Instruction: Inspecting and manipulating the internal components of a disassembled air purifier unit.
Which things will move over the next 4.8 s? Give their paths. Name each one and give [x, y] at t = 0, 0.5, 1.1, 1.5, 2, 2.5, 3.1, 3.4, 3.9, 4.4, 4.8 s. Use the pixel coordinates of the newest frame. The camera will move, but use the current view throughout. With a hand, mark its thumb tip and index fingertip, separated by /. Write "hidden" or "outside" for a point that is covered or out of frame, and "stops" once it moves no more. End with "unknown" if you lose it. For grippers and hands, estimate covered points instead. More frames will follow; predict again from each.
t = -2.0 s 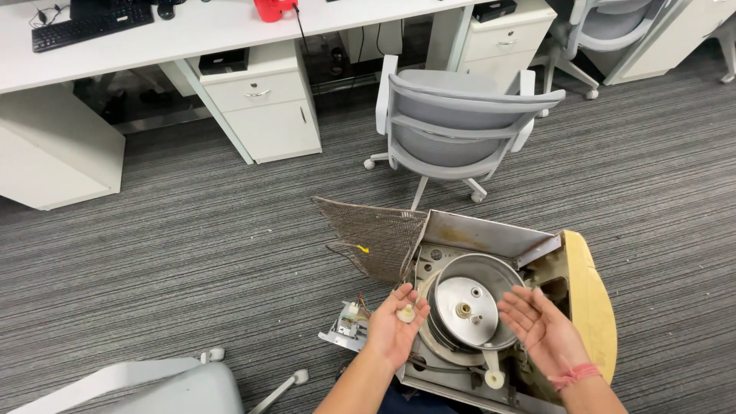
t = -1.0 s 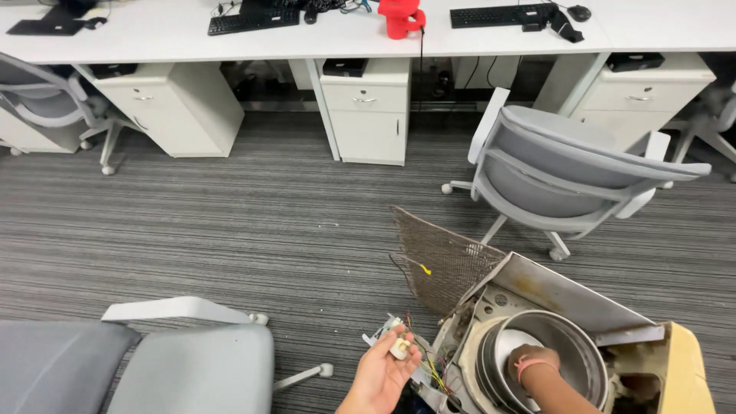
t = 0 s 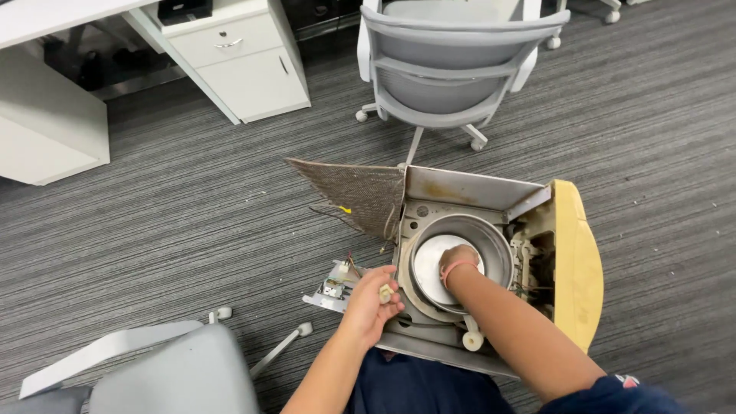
small round white plastic cap: [385, 293] [402, 295] hidden hidden hidden hidden hidden hidden hidden hidden hidden
left hand: [385, 275]/[393, 267] [421, 292]/[408, 268] [426, 291]/[404, 267] [431, 286]/[414, 295] [423, 288]/[421, 306] [424, 287]/[421, 305] [422, 282]/[419, 299] [423, 283]/[420, 301] [422, 285]/[415, 307] stops
right hand: [452, 274]/[457, 271] [445, 278]/[453, 271] [470, 286]/[470, 279] [505, 262]/[507, 258] [460, 333]/[459, 335] [459, 329]/[460, 335] [454, 330]/[458, 331] [447, 334]/[466, 330] [457, 337]/[455, 338] [451, 341]/[466, 331] [448, 348]/[475, 327]

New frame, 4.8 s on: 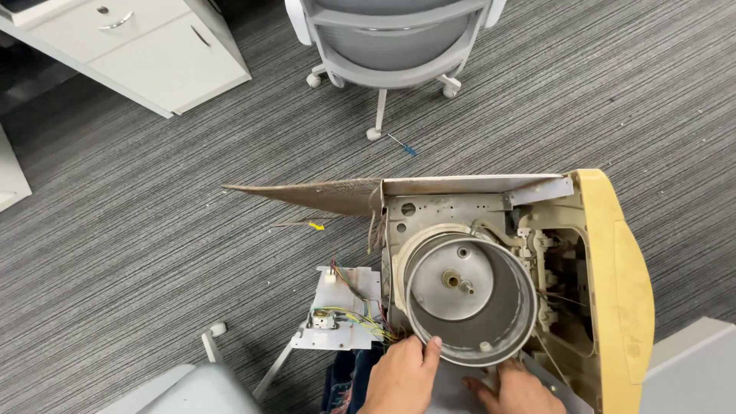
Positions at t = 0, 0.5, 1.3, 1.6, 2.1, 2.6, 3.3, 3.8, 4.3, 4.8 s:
opened appliance with yellow front panel and steel tank: [495, 293] [490, 289] [482, 278] [486, 275] [481, 275] [484, 280] stops
small white plastic nut: [485, 346] [485, 346] [482, 335] [482, 329] hidden hidden [482, 330] [484, 335] [486, 341] hidden
left hand: [435, 338]/[423, 354] [437, 337]/[420, 357] [478, 339]/[482, 330] [483, 337]/[482, 325] [485, 328]/[472, 325] [476, 336]/[478, 330] [485, 333]/[479, 323] [493, 326]/[471, 318] [482, 341]/[481, 330] [489, 326]/[466, 333]
right hand: [472, 384]/[496, 347] [489, 375]/[482, 364] [495, 371]/[494, 348] [487, 371]/[499, 350] [487, 370]/[499, 349] [487, 369]/[499, 351] [487, 372]/[499, 353] [489, 371]/[502, 354] [492, 373]/[502, 348] [490, 378]/[500, 347]

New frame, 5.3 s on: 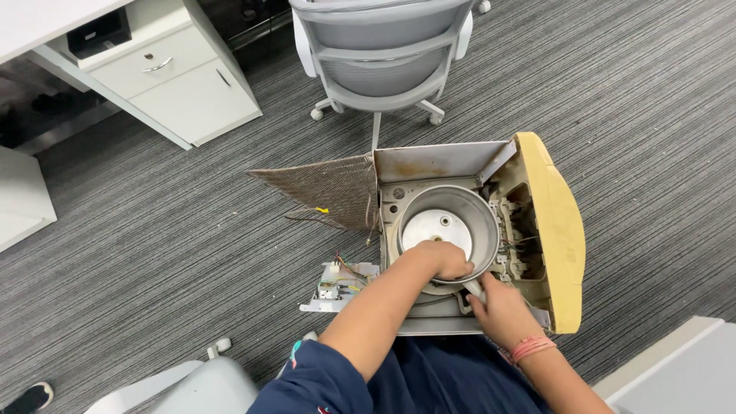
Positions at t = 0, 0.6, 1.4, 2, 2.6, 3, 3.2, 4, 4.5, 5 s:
opened appliance with yellow front panel and steel tank: [467, 236] [468, 232] [470, 234] [464, 237] [464, 237] [464, 237] [464, 237] [454, 246] [457, 243] [462, 240]
small round white plastic cap: hidden hidden hidden hidden hidden [384, 282] [380, 301] hidden hidden hidden
white plastic elbow fitting with hose: [475, 290] [480, 288] [474, 290] [491, 317] hidden hidden hidden hidden hidden hidden
left hand: [470, 269]/[457, 271] [468, 270]/[459, 270] [465, 246]/[452, 260] [456, 239]/[449, 250] [453, 242]/[441, 250] [370, 254]/[385, 270] [362, 271]/[378, 276] [375, 278]/[382, 284] [371, 281]/[378, 290] [369, 276]/[378, 283]
right hand: [470, 299]/[477, 280] [473, 295]/[479, 280] [466, 291]/[478, 284] [487, 318]/[492, 301] [504, 294]/[504, 287] [499, 278]/[503, 265] [496, 258]/[501, 251] [463, 285]/[458, 282] stops

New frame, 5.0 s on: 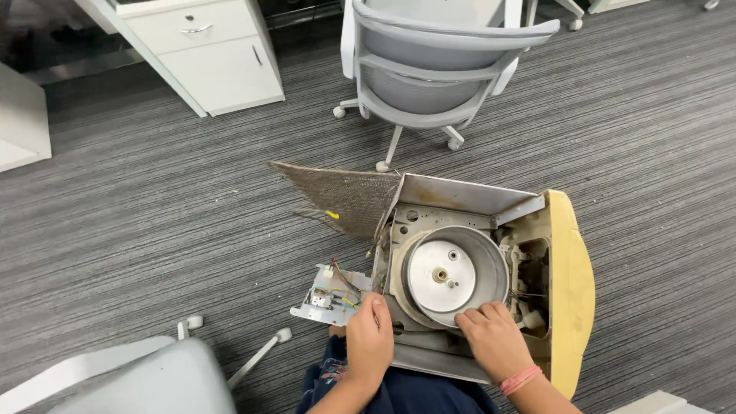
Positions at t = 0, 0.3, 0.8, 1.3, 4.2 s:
small round white plastic cap: hidden hidden [377, 311] [417, 342] hidden
small white plastic nut: hidden hidden [380, 292] [424, 329] hidden
left hand: [378, 299]/[384, 307] [380, 298]/[386, 305] [375, 282]/[388, 293] [409, 313]/[431, 311] outside
right hand: [470, 329]/[464, 323] [470, 322]/[465, 317] [490, 346]/[491, 322] [503, 365]/[501, 349] outside

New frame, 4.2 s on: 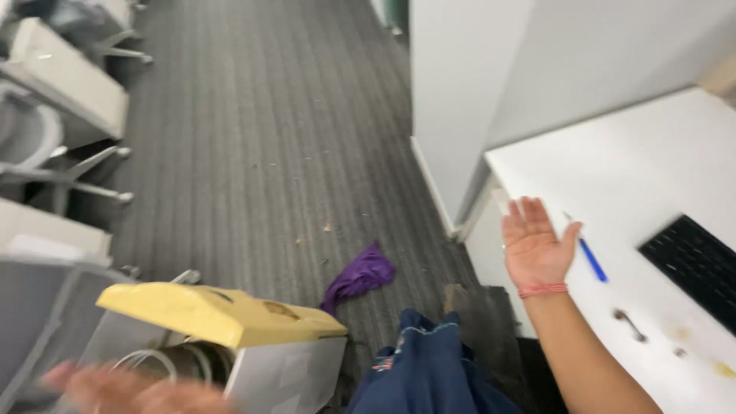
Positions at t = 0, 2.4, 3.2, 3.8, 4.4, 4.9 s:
opened appliance with yellow front panel and steel tank: [224, 351] [224, 351] [220, 360] [225, 362] [222, 368] [208, 379]
left hand: outside/[175, 391] outside outside outside outside outside
right hand: [586, 223]/[537, 202] [404, 306]/[396, 300] [326, 395]/[316, 366] outside outside outside

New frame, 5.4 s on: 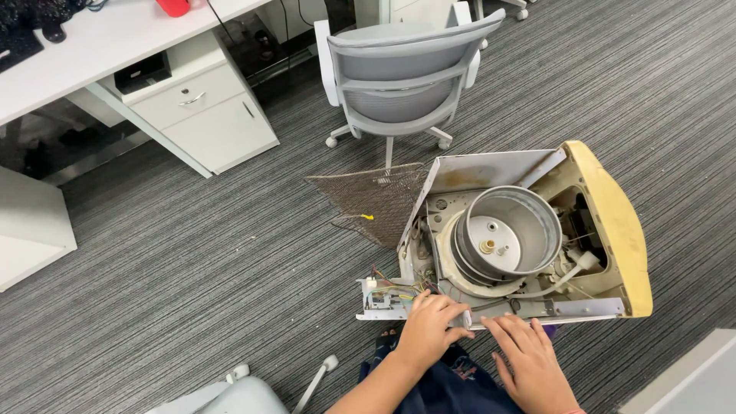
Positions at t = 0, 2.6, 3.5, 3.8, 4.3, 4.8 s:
left hand: [473, 337]/[467, 309] [414, 222]/[412, 228] [435, 220]/[404, 193] [494, 262]/[491, 230] [504, 238]/[504, 231] [510, 236]/[507, 234]

